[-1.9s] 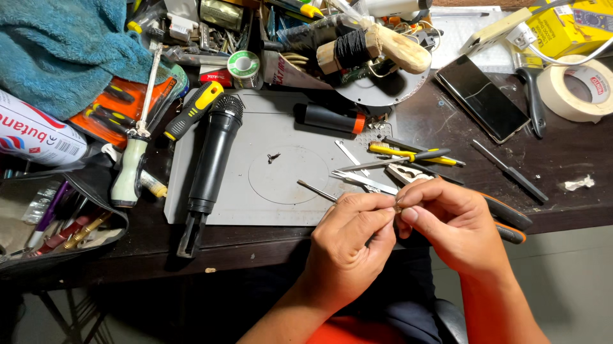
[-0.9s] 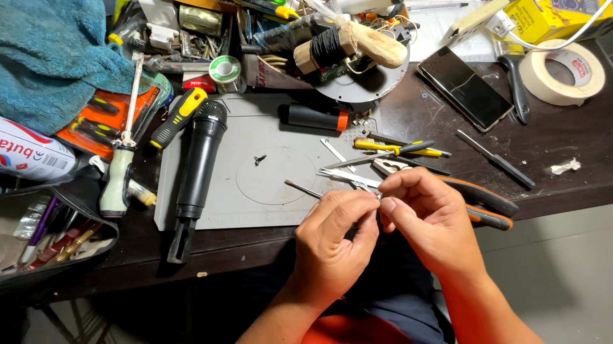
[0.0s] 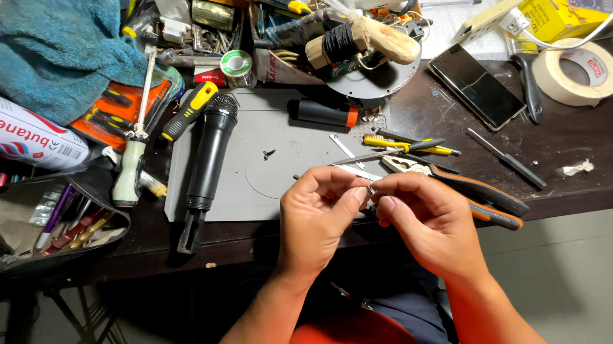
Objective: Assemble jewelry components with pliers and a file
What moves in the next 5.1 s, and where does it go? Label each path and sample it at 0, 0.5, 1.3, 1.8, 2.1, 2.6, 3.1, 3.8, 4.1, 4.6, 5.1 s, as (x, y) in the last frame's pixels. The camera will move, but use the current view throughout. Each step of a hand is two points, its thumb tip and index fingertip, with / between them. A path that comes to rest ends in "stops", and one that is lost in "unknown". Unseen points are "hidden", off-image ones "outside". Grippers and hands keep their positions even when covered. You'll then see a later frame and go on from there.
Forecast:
small metal jewelry piece: (371, 190) (363, 186) (372, 191) (371, 192) (375, 199) (376, 202) (374, 197) stops
left hand: (363, 191)/(355, 180) (357, 183)/(350, 174) (363, 188)/(365, 183) (366, 189)/(368, 186) (366, 191)/(369, 190) (367, 190)/(373, 195) (364, 191)/(368, 190) stops
right hand: (384, 202)/(377, 189) (371, 184)/(365, 180) (383, 188)/(376, 194) (383, 196)/(369, 184) (386, 199)/(384, 195) (385, 200)/(378, 198) (381, 195)/(375, 193) (385, 192)/(375, 190) (385, 190)/(377, 188) (383, 192)/(379, 189) (381, 194)/(377, 190)

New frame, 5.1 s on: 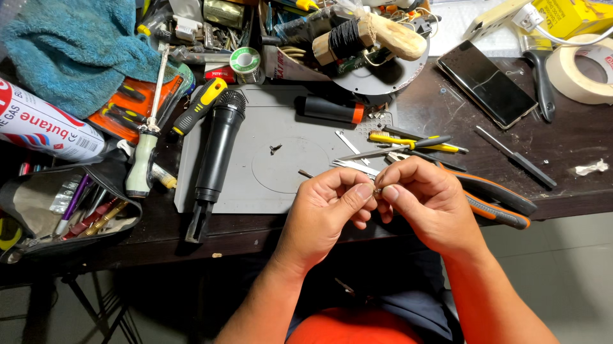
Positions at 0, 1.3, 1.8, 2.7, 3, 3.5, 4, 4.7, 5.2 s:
left hand: (367, 185)/(373, 186) (368, 185)/(372, 185) (368, 185)/(372, 185) (370, 187)/(372, 189) (371, 188)/(373, 190) (375, 194)/(377, 185) (374, 194)/(378, 186) (375, 196)/(379, 186) (374, 190)/(378, 182)
right hand: (385, 189)/(381, 184) (386, 191)/(380, 184) (386, 192)/(382, 187) (385, 197)/(382, 193) (384, 197)/(382, 193) (387, 194)/(386, 190) (388, 192)/(384, 189) (388, 191)/(387, 190) (397, 183)/(387, 177)

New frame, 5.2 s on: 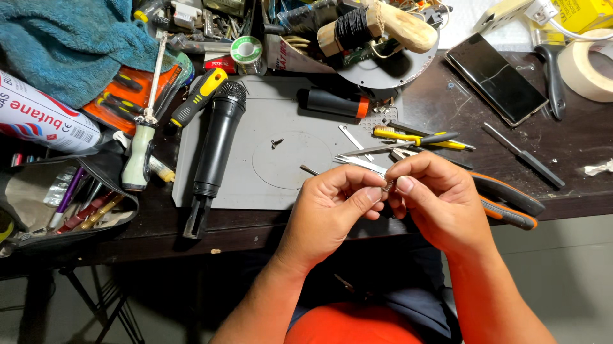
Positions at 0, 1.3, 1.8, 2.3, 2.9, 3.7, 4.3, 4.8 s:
orange and grey handled pliers: (477, 191) (447, 180) (512, 182) (455, 213) (451, 214) (447, 218) stops
small metal jewelry piece: (388, 187) (370, 173) (371, 181) (375, 210) (374, 221) (371, 224) stops
left hand: (379, 187)/(384, 179) (361, 180)/(363, 171) (366, 188)/(360, 171) (364, 210)/(363, 197) (367, 217)/(372, 215) (365, 215)/(370, 215) (369, 221)/(374, 221) (371, 219)/(378, 220)
right hand: (402, 180)/(393, 173) (462, 211)/(466, 170) (508, 223)/(478, 176) (508, 218)/(458, 181) (517, 204)/(464, 182) (511, 209)/(462, 185) (496, 214)/(459, 193) (494, 218)/(459, 192)

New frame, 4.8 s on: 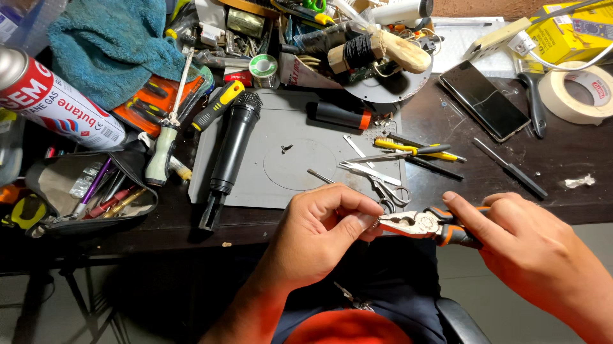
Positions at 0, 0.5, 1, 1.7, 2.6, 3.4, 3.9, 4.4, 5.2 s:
orange and grey handled pliers: (442, 226) (437, 226) (439, 224) (436, 221) (434, 225) (428, 226) (419, 211) (416, 199) (422, 184)
small metal jewelry piece: (375, 223) (375, 220) (376, 219) (375, 207) (375, 209) (368, 209) (360, 189) (351, 173) (350, 175)
left hand: (373, 215)/(379, 216) (370, 213)/(375, 213) (373, 216)/(385, 212) (372, 208)/(373, 205) (373, 213)/(373, 210) (366, 208)/(366, 205) (357, 190)/(361, 182) (342, 176)/(349, 168) (346, 178)/(350, 172)
right hand: (484, 223)/(452, 197) (481, 229)/(447, 202) (491, 229)/(454, 202) (483, 235)/(450, 201) (477, 237)/(448, 206) (468, 241)/(438, 203) (446, 228)/(426, 194) (449, 220)/(423, 189) (439, 214)/(441, 171)

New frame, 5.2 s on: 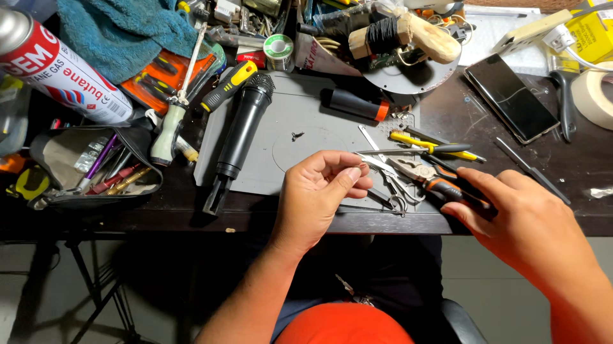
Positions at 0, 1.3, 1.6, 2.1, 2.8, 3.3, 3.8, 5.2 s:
orange and grey handled pliers: (437, 182) (467, 198) (467, 198) (467, 198) (444, 181) (480, 193) (459, 198) (458, 194)
small metal jewelry piece: (363, 167) (360, 163) (361, 166) (361, 167) (366, 174) (382, 170) (397, 186) (386, 187)
left hand: (358, 171)/(363, 164) (350, 168)/(353, 161) (350, 167)/(357, 159) (357, 171)/(360, 159) (361, 174)/(362, 170) (374, 174)/(378, 165) (390, 187)/(398, 183) (383, 190)/(382, 191)
right hand: (452, 214)/(458, 169) (377, 170)/(375, 165) (382, 169)/(383, 171) (390, 169)/(385, 157) (439, 205)/(440, 165) (459, 214)/(456, 182) (466, 203)/(453, 172) (454, 208)/(443, 175)

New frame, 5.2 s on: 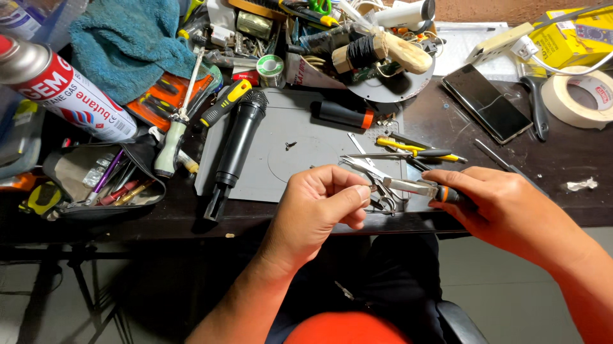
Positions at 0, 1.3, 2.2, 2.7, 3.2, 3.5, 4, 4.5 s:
orange and grey handled pliers: (439, 192) (426, 194) (423, 203) (422, 204) (433, 170) (361, 199) (323, 235) (328, 258)
small metal jewelry piece: (372, 188) (358, 183) (361, 199) (360, 201) (340, 179) (367, 180) (350, 204) (370, 187)
left hand: (369, 191)/(367, 192) (348, 174)/(363, 182) (350, 195)/(340, 204) (348, 197)/(343, 204) (334, 176)/(333, 189) (356, 185)/(360, 182) (346, 204)/(349, 209) (345, 266)/(322, 191)
right hand: (439, 207)/(426, 177) (430, 215)/(415, 185) (428, 224)/(408, 198) (430, 224)/(408, 200) (439, 197)/(420, 174) (361, 228)/(360, 195) (357, 199)/(356, 202) (384, 180)/(379, 190)

